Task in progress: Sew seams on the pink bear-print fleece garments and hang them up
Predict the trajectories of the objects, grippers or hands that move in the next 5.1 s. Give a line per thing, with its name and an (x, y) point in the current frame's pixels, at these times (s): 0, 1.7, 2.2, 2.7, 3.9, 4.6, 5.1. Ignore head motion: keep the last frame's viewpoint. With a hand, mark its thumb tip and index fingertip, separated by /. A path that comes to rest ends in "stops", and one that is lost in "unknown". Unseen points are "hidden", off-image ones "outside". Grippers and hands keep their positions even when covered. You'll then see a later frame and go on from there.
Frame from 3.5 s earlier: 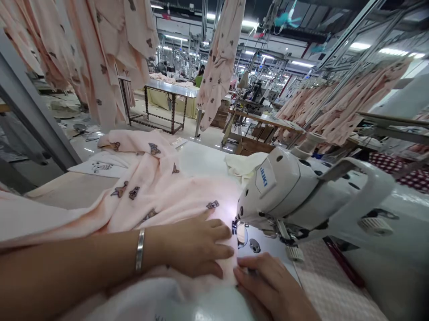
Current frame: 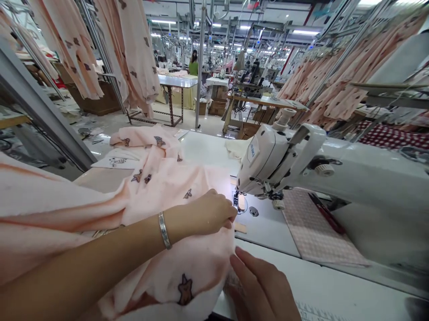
pink bear-print fleece garment: (158, 205) (169, 186) (154, 193) (154, 206) (162, 194) (161, 185) (166, 183)
left hand: (230, 222)/(227, 224) (226, 214)/(227, 199) (179, 243)/(198, 213) (219, 238)/(222, 233) (229, 226)/(233, 220) (228, 224)/(237, 215) (232, 208)/(235, 205)
right hand: (238, 284)/(229, 262) (210, 237)/(201, 217) (202, 204)/(192, 189) (231, 268)/(226, 238) (249, 210)/(249, 216) (258, 210)/(253, 212) (257, 206)/(255, 208)

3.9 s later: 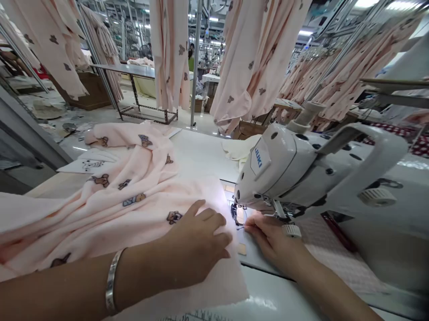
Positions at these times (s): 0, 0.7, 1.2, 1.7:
pink bear-print fleece garment: (141, 210) (140, 197) (147, 195) (148, 217)
left hand: (225, 252)/(230, 241) (224, 248)/(235, 233) (229, 228)/(233, 221) (229, 289)/(236, 275)
right hand: (249, 226)/(248, 231) (258, 223)/(252, 225) (257, 219)/(254, 220) (248, 225)/(255, 235)

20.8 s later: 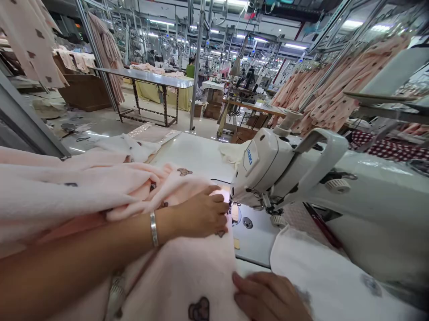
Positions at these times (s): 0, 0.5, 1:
pink bear-print fleece garment: (147, 205) (142, 234) (135, 200)
left hand: (229, 228)/(222, 227) outside/(236, 315) (221, 260)/(220, 246)

